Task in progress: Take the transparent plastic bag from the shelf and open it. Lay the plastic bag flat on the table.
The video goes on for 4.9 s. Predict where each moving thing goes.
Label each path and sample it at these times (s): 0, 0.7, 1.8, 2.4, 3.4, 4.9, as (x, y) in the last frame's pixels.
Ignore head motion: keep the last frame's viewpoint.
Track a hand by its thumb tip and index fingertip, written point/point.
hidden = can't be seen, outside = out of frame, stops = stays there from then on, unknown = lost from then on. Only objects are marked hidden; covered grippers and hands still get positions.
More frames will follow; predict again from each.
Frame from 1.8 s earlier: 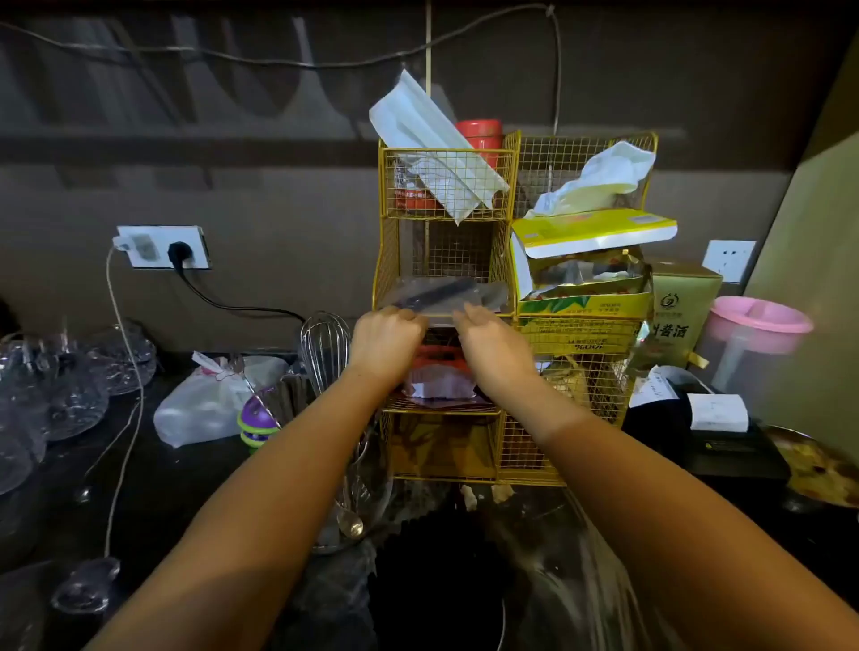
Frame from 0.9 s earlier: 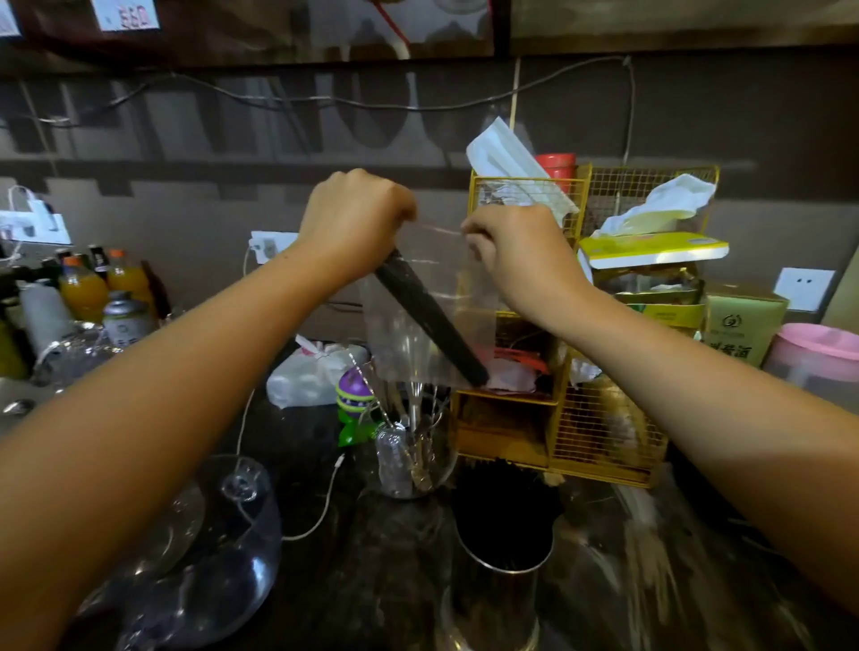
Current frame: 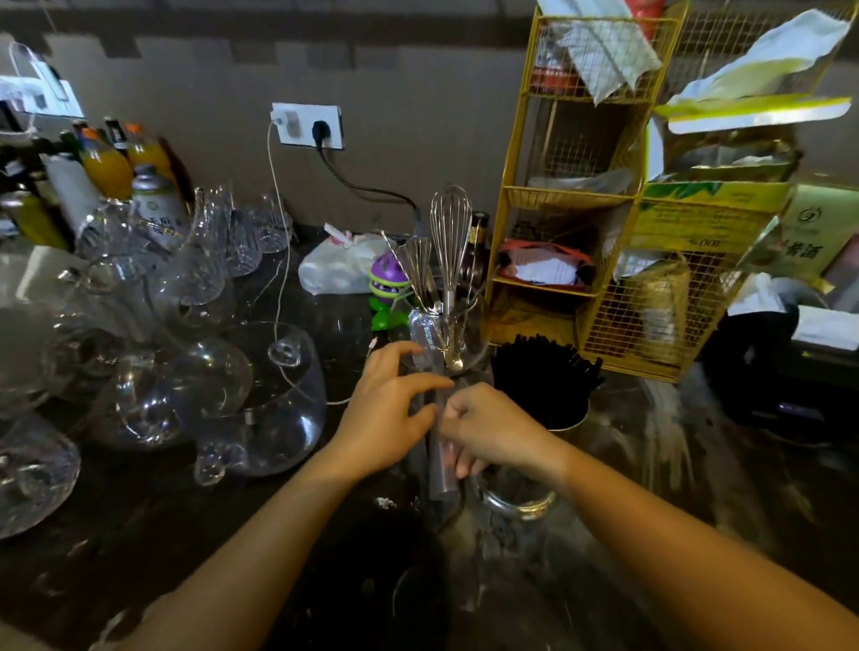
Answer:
transparent plastic zip bag: (438, 436) (437, 437) (455, 430) (434, 387) (484, 331) (589, 254)
bunch of black straws: (443, 450) (438, 463) (462, 462) (430, 392) (454, 330) (547, 303)
left hand: (439, 404)/(451, 375) (453, 386)/(453, 426) (408, 384)/(406, 392) (373, 330)/(389, 343) (384, 273)/(390, 273) (555, 288)/(572, 252)
right hand: (434, 422)/(444, 439) (421, 415)/(425, 429) (471, 393)/(478, 420) (500, 385)/(517, 380) (525, 309)/(461, 296) (591, 292)/(594, 285)

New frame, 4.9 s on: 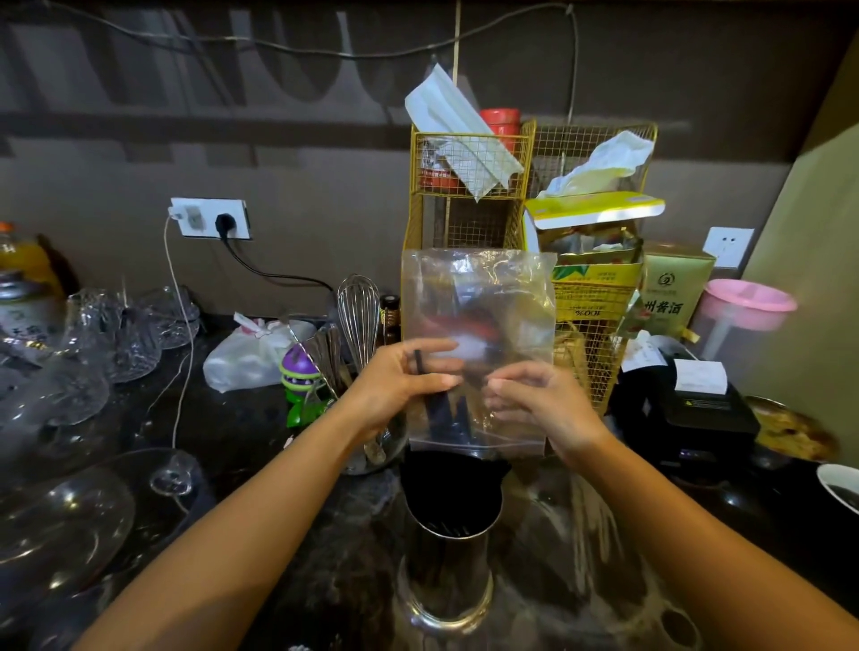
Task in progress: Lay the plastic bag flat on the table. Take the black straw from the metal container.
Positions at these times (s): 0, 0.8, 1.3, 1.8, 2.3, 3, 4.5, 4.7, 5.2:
transparent plastic zip bag: (478, 349) (475, 260) (273, 295) (241, 514) (302, 630) (307, 630) outside stops
bunch of black straws: (443, 403) (414, 442) (414, 442) (414, 442) (414, 442) (414, 442) (453, 424) (461, 416) (449, 281)
left hand: (452, 384)/(463, 347) (416, 299)/(428, 296) (277, 290)/(283, 308) (224, 509)/(228, 512) (277, 644)/(283, 584) (303, 618)/(298, 570) (456, 425)/(453, 431) (467, 399)/(463, 407) (437, 246)/(433, 232)
right hand: (485, 385)/(484, 380) (491, 301)/(487, 297) (370, 303)/(369, 319) (310, 482)/(319, 496) (351, 626)/(361, 583) (334, 639)/(343, 568) (447, 407)/(454, 408) (453, 381)/(463, 379) (495, 326)/(476, 372)

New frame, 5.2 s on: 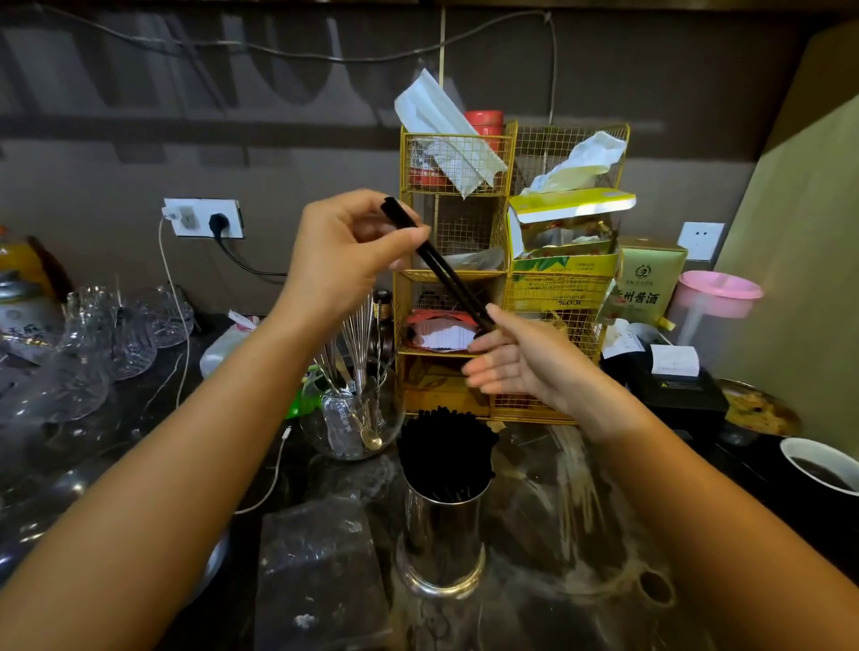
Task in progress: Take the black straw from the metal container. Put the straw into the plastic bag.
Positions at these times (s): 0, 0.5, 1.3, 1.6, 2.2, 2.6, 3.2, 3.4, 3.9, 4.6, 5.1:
bunch of black straws: (439, 266) (468, 306) (451, 363) (448, 417) hidden hidden hidden hidden hidden hidden hidden
few black straws: hidden hidden hidden hidden hidden hidden hidden hidden (480, 431) (495, 331) (456, 313)
left hand: (428, 232)/(425, 219) (409, 346)/(403, 337) (456, 397)/(450, 394) (458, 426)/(446, 425) (446, 422)/(447, 410) (492, 472)/(488, 441) (488, 477)/(480, 466) (488, 465)/(483, 455) (499, 397)/(496, 394) (435, 360)/(446, 330) (455, 317)/(470, 300)
right hand: (481, 308)/(465, 349) (514, 271)/(507, 268) (443, 343)/(441, 305) (439, 385)/(432, 364) (456, 393)/(444, 381) (490, 476)/(475, 437) (467, 477)/(470, 476) (468, 470)/(468, 473) (464, 427)/(462, 424) (555, 277)/(554, 278) (524, 328)/(524, 322)

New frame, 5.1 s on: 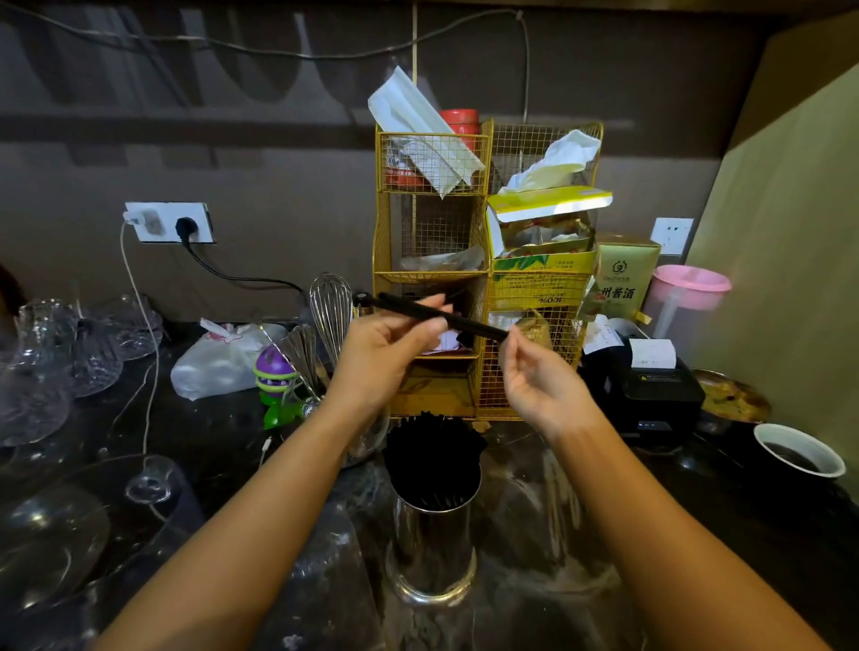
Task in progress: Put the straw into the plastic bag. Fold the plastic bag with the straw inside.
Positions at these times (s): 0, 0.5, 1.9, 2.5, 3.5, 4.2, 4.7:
transparent plastic zip bag: (315, 584) (315, 584) (315, 584) (315, 584) (315, 584) (282, 605) (280, 608)
left hand: (440, 321)/(454, 304) (421, 264)/(432, 262) (466, 447)/(462, 420) (353, 420)/(333, 344) outside/(262, 603) (236, 613)/(258, 618) (237, 608)/(236, 620)
right hand: (509, 329)/(508, 323) (461, 378)/(461, 378) (446, 431)/(446, 438) (341, 421)/(360, 337) (393, 641)/(350, 587) (343, 624)/(339, 612) (333, 578)/(334, 591)

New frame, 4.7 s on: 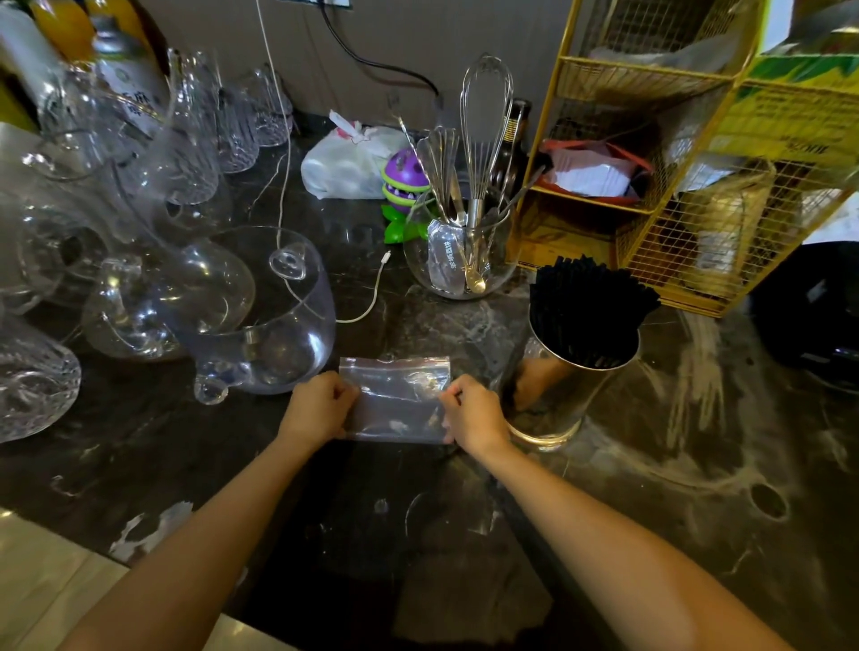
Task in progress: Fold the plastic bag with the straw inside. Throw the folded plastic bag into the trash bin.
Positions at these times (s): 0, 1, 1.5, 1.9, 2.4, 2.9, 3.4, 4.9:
transparent plastic zip bag: (395, 400) (401, 400) (411, 396) (407, 401) (407, 405) (409, 416) (525, 464) outside
left hand: (356, 387)/(354, 396) (369, 453)/(398, 404) (381, 397)/(386, 394) (385, 384)/(384, 389) (389, 402)/(398, 372) (387, 408)/(390, 401) (498, 460)/(498, 445) outside
right hand: (439, 392)/(440, 402) (435, 451)/(415, 406) (431, 396)/(430, 399) (439, 390)/(436, 401) (429, 400)/(438, 378) (430, 416)/(440, 408) (550, 471)/(558, 451) outside

